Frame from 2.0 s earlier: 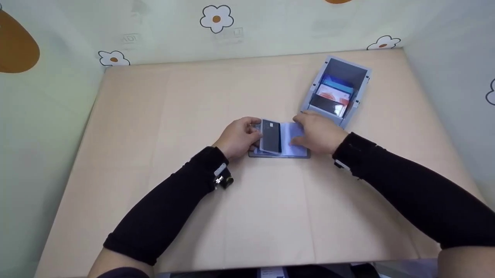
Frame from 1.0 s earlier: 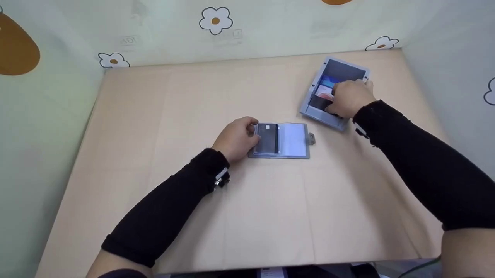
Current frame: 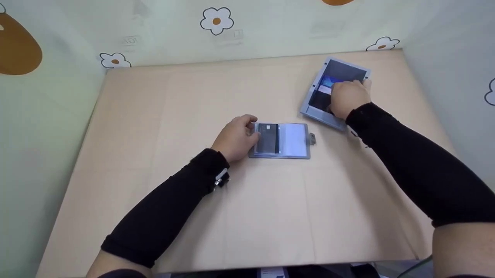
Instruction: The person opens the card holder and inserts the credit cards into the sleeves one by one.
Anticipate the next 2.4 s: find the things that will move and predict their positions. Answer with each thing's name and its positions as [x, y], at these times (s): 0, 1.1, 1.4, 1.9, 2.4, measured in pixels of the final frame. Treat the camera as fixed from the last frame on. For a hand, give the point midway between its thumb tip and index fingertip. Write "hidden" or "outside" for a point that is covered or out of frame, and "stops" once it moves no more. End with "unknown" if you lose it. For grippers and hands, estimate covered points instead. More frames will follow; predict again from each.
black credit card: [321, 101] [324, 101] [326, 100] [330, 98] [334, 88]
right hand: [331, 104] [332, 99] [332, 99] [335, 94] [340, 87]

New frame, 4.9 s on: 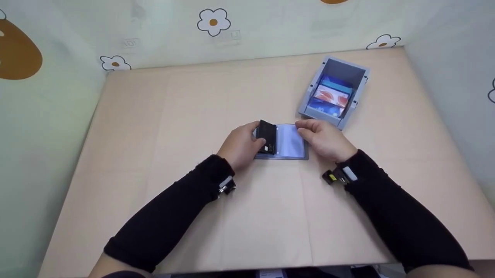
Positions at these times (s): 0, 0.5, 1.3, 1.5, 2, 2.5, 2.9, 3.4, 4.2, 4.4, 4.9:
gray card holder: [281, 142] [282, 142] [282, 142] [283, 142] [290, 143] [293, 143] [296, 143] [280, 141] [295, 142] [296, 143] [290, 140]
black credit card: [268, 137] [270, 139] [272, 138] [273, 139] [277, 139] [281, 138] [284, 139] [289, 140] [293, 141] [293, 141] hidden
left hand: [259, 133] [263, 134] [264, 135] [265, 135] [268, 137] [273, 136] [274, 143] [277, 147] [288, 148] [288, 148] [285, 134]
right hand: [294, 130] [293, 132] [293, 132] [293, 132] [293, 132] [293, 132] [295, 130] [298, 128] [301, 120] [304, 112] [312, 101]

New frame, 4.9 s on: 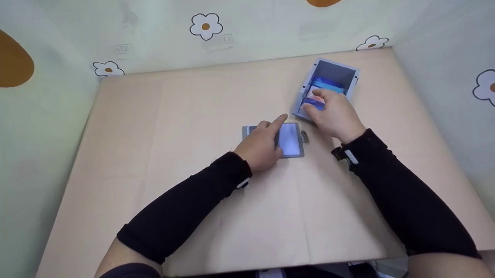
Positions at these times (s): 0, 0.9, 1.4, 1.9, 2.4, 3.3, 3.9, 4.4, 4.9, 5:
gray card holder: [285, 141] [275, 143] stops
blue credit card: [314, 104] [314, 104] [314, 104] [303, 105] [303, 106] [306, 104] [306, 103] [308, 100] stops
left hand: [279, 135] [257, 137] [252, 138] [251, 144] stops
right hand: [304, 102] [311, 96] [314, 98] [318, 106] [318, 101] [319, 96] [320, 90] [320, 89] stops

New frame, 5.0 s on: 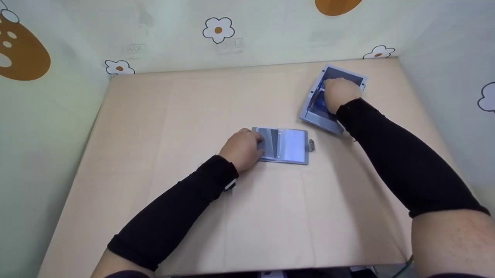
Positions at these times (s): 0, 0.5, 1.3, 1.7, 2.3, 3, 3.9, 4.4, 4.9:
gray card holder: [281, 145] [281, 145] [280, 146] [275, 146] [271, 146] [267, 146] [275, 156] stops
blue credit card: [321, 102] [325, 90] [301, 124] [289, 137] [283, 141] [278, 142] [268, 143] stops
right hand: [325, 93] [328, 93] [302, 112] [289, 128] [284, 133] [280, 137] [272, 139] stops

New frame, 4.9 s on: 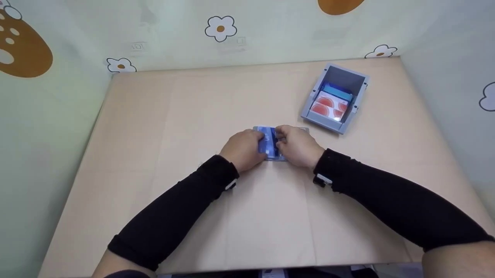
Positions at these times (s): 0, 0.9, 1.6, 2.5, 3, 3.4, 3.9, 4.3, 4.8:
gray card holder: [276, 153] [277, 152] [283, 144] [282, 145] [281, 144] [281, 145] [285, 144] stops
left hand: [261, 148] [264, 148] [263, 148] [259, 139] [261, 132] [267, 129] [277, 135] [278, 145] [281, 153]
right hand: [273, 139] [274, 139] [300, 126] [300, 146] [299, 148] [297, 142] [298, 139] [299, 139] [293, 144]

